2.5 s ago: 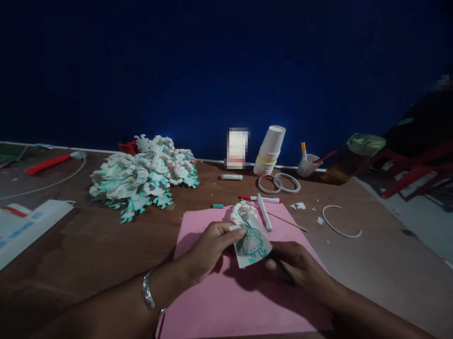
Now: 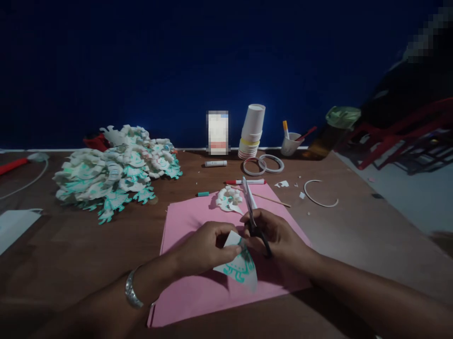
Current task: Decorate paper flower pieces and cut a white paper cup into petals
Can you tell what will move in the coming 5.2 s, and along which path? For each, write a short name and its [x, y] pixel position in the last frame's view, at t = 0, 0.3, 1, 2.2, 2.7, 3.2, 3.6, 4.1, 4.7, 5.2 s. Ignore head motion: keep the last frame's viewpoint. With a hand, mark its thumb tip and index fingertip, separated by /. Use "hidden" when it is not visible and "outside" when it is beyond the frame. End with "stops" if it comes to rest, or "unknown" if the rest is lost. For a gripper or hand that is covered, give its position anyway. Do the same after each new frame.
white paper piece with green drawing: [239, 263] [235, 252] [218, 203] [220, 211] [220, 212] [220, 211] [222, 210] [226, 213] [226, 221] [229, 225]
black-handled scissors: [253, 222] [255, 221] [257, 221] [249, 235] [249, 235] [248, 233] [248, 232] stops
left hand: [241, 248]/[237, 252] [243, 239]/[235, 241] [217, 209]/[216, 216] [224, 215]/[224, 219] [223, 216]/[228, 219] [224, 213]/[223, 219] [222, 213]/[221, 220] [226, 217]/[223, 227] [231, 220]/[227, 238] [235, 220]/[233, 243]
right hand: [242, 244]/[244, 225] [242, 243]/[246, 224] [250, 238]/[245, 225] [246, 255]/[246, 254] [247, 257]/[247, 258] [247, 251]/[242, 251] [245, 249]/[240, 248] [245, 249]/[243, 253] [245, 243]/[237, 241] [246, 245]/[243, 247]

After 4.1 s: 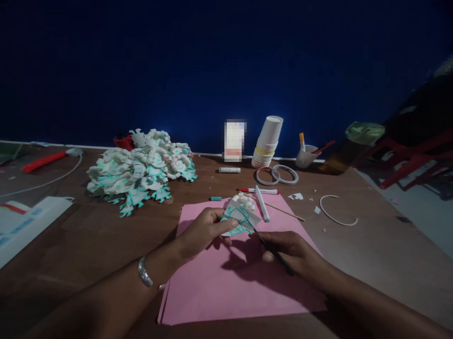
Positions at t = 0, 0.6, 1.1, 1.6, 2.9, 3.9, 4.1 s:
white paper piece with green drawing: [240, 218] [240, 226] [243, 230] [240, 227] [234, 221] [227, 210] [231, 214]
left hand: [240, 221]/[236, 232] [245, 226]/[240, 243] [250, 226]/[246, 248] [241, 216]/[241, 243] [236, 215]/[232, 231] [236, 210]/[235, 218] [240, 215]/[238, 223]
right hand: [258, 256]/[255, 260] [258, 250]/[249, 248] [259, 252]/[255, 254] [259, 250]/[262, 256] [258, 253]/[264, 262] [252, 254]/[251, 252] [254, 250]/[251, 244]

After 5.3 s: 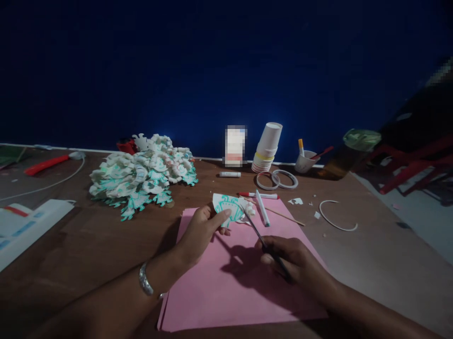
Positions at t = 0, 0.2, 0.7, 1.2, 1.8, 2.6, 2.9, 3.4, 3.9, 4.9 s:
white paper piece with green drawing: [229, 207] [229, 205] [232, 207] [233, 211] [231, 206] [233, 218] [232, 219] [232, 206] [235, 209] [236, 218]
black-handled scissors: [263, 241] [261, 242] [259, 246] [259, 250] [261, 244] [262, 240] [261, 241] [263, 240] [260, 245] [258, 252]
left hand: [232, 210]/[228, 218] [230, 207]/[225, 216] [233, 210]/[227, 219] [232, 213]/[234, 216] [232, 210]/[227, 214] [243, 223]/[240, 236] [243, 224]/[241, 239] [232, 212]/[229, 220] [233, 209]/[224, 219] [235, 215]/[225, 221]
right hand: [258, 256]/[268, 266] [258, 259]/[267, 266] [259, 268]/[268, 274] [259, 271]/[271, 281] [259, 262]/[265, 269] [257, 255]/[263, 263] [257, 257]/[260, 261] [260, 256]/[264, 265] [259, 263]/[261, 270] [259, 269]/[264, 279]

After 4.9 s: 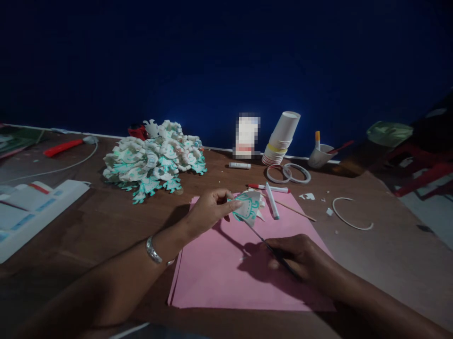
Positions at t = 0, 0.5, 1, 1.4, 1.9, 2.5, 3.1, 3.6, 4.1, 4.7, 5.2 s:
white paper piece with green drawing: [246, 207] [246, 210] [247, 204] [246, 198] [246, 196] [252, 205] [257, 208] [258, 207] [257, 212] [258, 216] [258, 219]
black-handled scissors: [265, 242] [265, 243] [265, 240] [267, 236] [268, 234] [271, 235] [269, 236] [270, 237] stops
left hand: [246, 203]/[235, 209] [246, 204]/[235, 210] [245, 202]/[234, 207] [243, 198]/[235, 203] [245, 202]/[241, 199] [254, 216]/[251, 220] [251, 216]/[249, 218] [256, 219]/[252, 225] [259, 224]/[252, 231] [256, 223]/[249, 230] [254, 223]/[250, 232]
right hand: [266, 258]/[271, 268] [266, 260]/[272, 269] [267, 256]/[270, 268] [267, 254]/[265, 258] [267, 251]/[263, 252] [269, 253]/[272, 257] [268, 255]/[266, 257] [265, 248]/[253, 236] [264, 251]/[256, 246] [266, 257]/[267, 257] [267, 256]/[267, 259]

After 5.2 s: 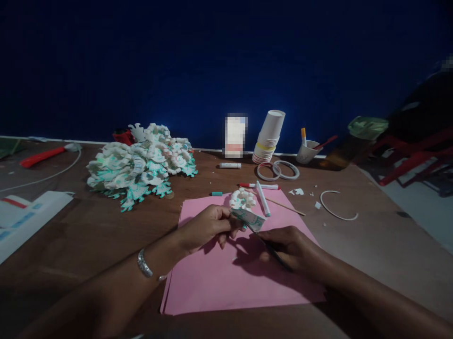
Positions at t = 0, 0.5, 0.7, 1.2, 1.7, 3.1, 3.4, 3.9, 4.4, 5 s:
white paper piece with green drawing: [248, 219] [250, 216] [251, 216] [253, 216] [249, 220] [242, 205] [241, 203] [222, 186] [232, 200] [239, 201]
black-handled scissors: [261, 239] [260, 237] [262, 238] [261, 238] [264, 242] [264, 233] [264, 232] [265, 231] [262, 232] [261, 232]
left hand: [245, 224]/[241, 232] [247, 225]/[242, 233] [243, 227]/[242, 230] [244, 226]/[243, 229] [241, 216]/[239, 200] [241, 215]/[239, 222] [241, 213]/[238, 219] [224, 194]/[221, 200] [228, 202]/[225, 205] [241, 213]/[237, 214]
right hand: [258, 255]/[259, 258] [256, 252]/[259, 259] [259, 251]/[262, 262] [257, 254]/[258, 260] [255, 253]/[262, 261] [267, 255]/[255, 252] [266, 254]/[250, 245] [267, 252]/[253, 243] [263, 254]/[255, 250] [259, 247]/[255, 252]

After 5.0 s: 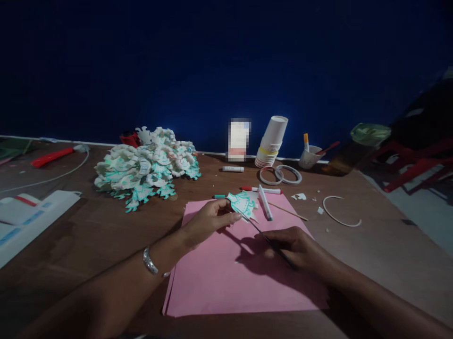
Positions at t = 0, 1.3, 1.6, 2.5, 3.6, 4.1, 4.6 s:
white paper piece with green drawing: [242, 204] [243, 207] [243, 210] [244, 208] [262, 225] [259, 222] [258, 226]
black-handled scissors: [264, 235] [263, 238] [262, 240] [262, 239] [284, 217] [280, 217] [276, 218]
left hand: [244, 216]/[239, 217] [244, 223]/[238, 226] [243, 225]/[239, 226] [247, 224]/[240, 224] [260, 233]/[255, 235] [257, 227]/[251, 231] [259, 236]/[257, 237]
right hand: [262, 250]/[258, 255] [260, 254]/[261, 262] [260, 256]/[259, 262] [260, 257]/[258, 259] [266, 232]/[271, 218] [265, 236]/[268, 220] [264, 239]/[263, 223]

